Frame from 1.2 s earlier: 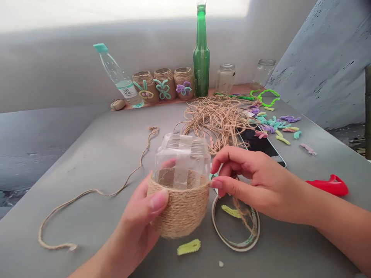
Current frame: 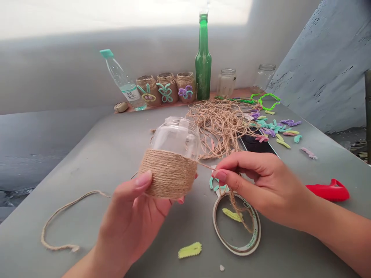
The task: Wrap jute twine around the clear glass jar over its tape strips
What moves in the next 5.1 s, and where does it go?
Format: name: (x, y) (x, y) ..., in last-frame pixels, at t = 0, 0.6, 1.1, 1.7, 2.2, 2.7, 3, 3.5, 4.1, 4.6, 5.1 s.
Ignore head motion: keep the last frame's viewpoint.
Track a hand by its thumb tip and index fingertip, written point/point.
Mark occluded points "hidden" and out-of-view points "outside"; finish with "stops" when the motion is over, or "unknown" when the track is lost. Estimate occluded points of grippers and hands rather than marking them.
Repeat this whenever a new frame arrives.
clear glass jar half wrapped in twine: (172, 159) (185, 170) (187, 169) (184, 171) (188, 169) (180, 172) (184, 182) (188, 170) (183, 177) (189, 171) (183, 173)
jute twine strand: (231, 193) (230, 197) (230, 200) (230, 198) (233, 197) (212, 186) (236, 204) (240, 204) (230, 196) (238, 199) (231, 196)
left hand: (151, 172)/(162, 141) (156, 175)/(183, 164) (177, 183)/(187, 155) (155, 175)/(183, 159) (161, 176)/(182, 156) (167, 173)/(186, 161) (161, 178)/(189, 170) (188, 185)/(191, 166) (169, 182)/(189, 166) (197, 195)/(192, 166) (163, 183)/(180, 154)
right hand: (216, 175)/(216, 182) (213, 181)/(213, 183) (211, 183)/(213, 192) (211, 183)/(213, 192) (211, 187)/(216, 185) (216, 193)/(220, 202) (211, 192)/(216, 199) (206, 189)/(203, 164) (212, 183)/(211, 166) (210, 190)/(206, 157) (211, 184)/(214, 171)

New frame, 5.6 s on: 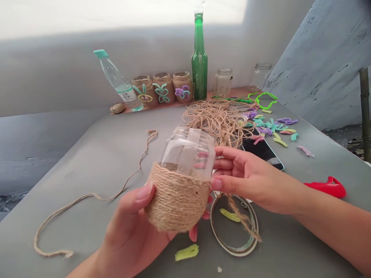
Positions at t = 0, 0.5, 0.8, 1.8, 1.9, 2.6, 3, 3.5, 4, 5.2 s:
clear glass jar half wrapped in twine: (181, 179) (178, 170) (181, 176) (175, 168) (175, 169) (183, 171) (178, 172) (183, 169) (178, 171) (177, 169)
left hand: (158, 182)/(189, 174) (178, 187)/(191, 174) (161, 187)/(194, 181) (165, 182)/(185, 174) (160, 178)/(185, 170) (184, 192)/(190, 180) (155, 178)/(186, 174) (165, 168)/(195, 159) (157, 176)/(189, 172) (156, 171)/(187, 172)
right hand: (208, 190)/(201, 161) (209, 184)/(206, 157) (207, 191)/(198, 163) (207, 173)/(204, 152) (206, 175)/(204, 155) (208, 183)/(209, 150) (209, 179)/(207, 155) (209, 186)/(201, 151) (208, 178)/(203, 153) (206, 189)/(214, 179)

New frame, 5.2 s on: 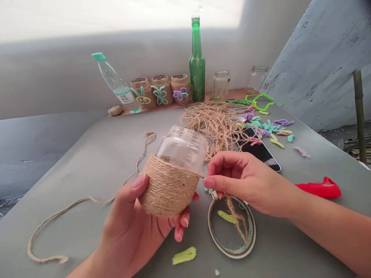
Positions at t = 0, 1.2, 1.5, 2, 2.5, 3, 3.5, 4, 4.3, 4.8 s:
clear glass jar half wrapped in twine: (173, 171) (168, 169) (172, 177) (175, 174) (170, 172) (174, 176) (176, 175) (167, 169) (174, 184) (177, 176)
jute twine strand: (228, 199) (226, 197) (228, 201) (231, 201) (225, 201) (230, 201) (233, 204) (235, 205) (231, 206) (239, 210)
left hand: (152, 173)/(183, 174) (149, 166)/(177, 164) (146, 168)/(191, 179) (166, 179)/(183, 169) (149, 164)/(187, 174) (149, 167)/(176, 164) (172, 181)/(180, 159) (154, 174)/(173, 166) (147, 173)/(192, 182) (176, 183)/(184, 167)
right hand: (203, 190)/(211, 181) (203, 184)/(205, 180) (204, 193)/(199, 164) (202, 189)/(197, 165) (200, 189)/(201, 187) (201, 192)/(199, 162) (203, 181)/(202, 169) (208, 183)/(212, 194) (202, 197)/(198, 190) (200, 190)/(211, 195)

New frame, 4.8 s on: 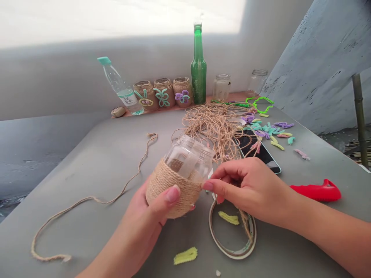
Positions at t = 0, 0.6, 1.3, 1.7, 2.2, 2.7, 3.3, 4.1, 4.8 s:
clear glass jar half wrapped in twine: (180, 176) (179, 180) (174, 178) (173, 184) (179, 186) (174, 194) (179, 188) (174, 201) (173, 190)
jute twine strand: (240, 211) (234, 208) (236, 205) (227, 211) (229, 207) (229, 204) (229, 200) (232, 205) (230, 200)
left hand: (179, 183)/(186, 168) (162, 172)/(188, 170) (161, 178)/(181, 171) (152, 175)/(184, 173) (172, 185)/(184, 172) (166, 184)/(186, 175) (173, 189)/(185, 170) (151, 177)/(183, 179) (152, 177)/(180, 175)
right hand: (202, 191)/(213, 196) (203, 196)/(212, 204) (206, 181)/(205, 190) (202, 186)/(201, 186) (203, 192)/(200, 165) (206, 184)/(200, 169) (205, 189)/(200, 169) (206, 185)/(199, 171) (207, 184)/(208, 179)

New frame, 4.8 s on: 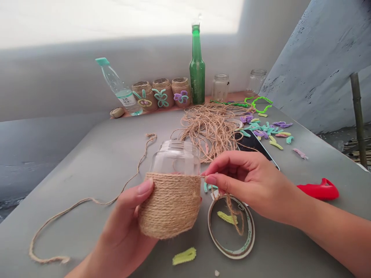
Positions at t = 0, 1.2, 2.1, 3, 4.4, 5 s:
clear glass jar half wrapped in twine: (172, 190) (176, 180) (172, 181) (164, 179) (168, 181) (174, 172)
left hand: (150, 178)/(178, 175) (184, 192)/(179, 168) (159, 182)/(177, 172) (152, 176)/(174, 168) (142, 177)/(175, 167) (175, 188)/(174, 160)
right hand: (205, 184)/(206, 179) (204, 187)/(209, 163) (205, 182)/(209, 182) (206, 176)/(206, 180) (203, 180)/(203, 180) (202, 179)/(196, 163)

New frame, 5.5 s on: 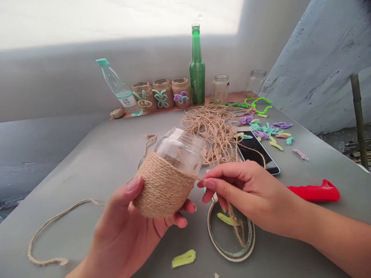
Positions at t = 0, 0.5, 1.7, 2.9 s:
clear glass jar half wrapped in twine: (169, 174) (172, 175) (173, 189) (173, 208)
left hand: (151, 176)/(176, 168) (147, 178)/(181, 172) (168, 192)/(182, 169) (167, 199)/(196, 186)
right hand: (204, 184)/(201, 196) (203, 187)/(201, 201) (203, 195)/(201, 180) (204, 197)/(202, 175)

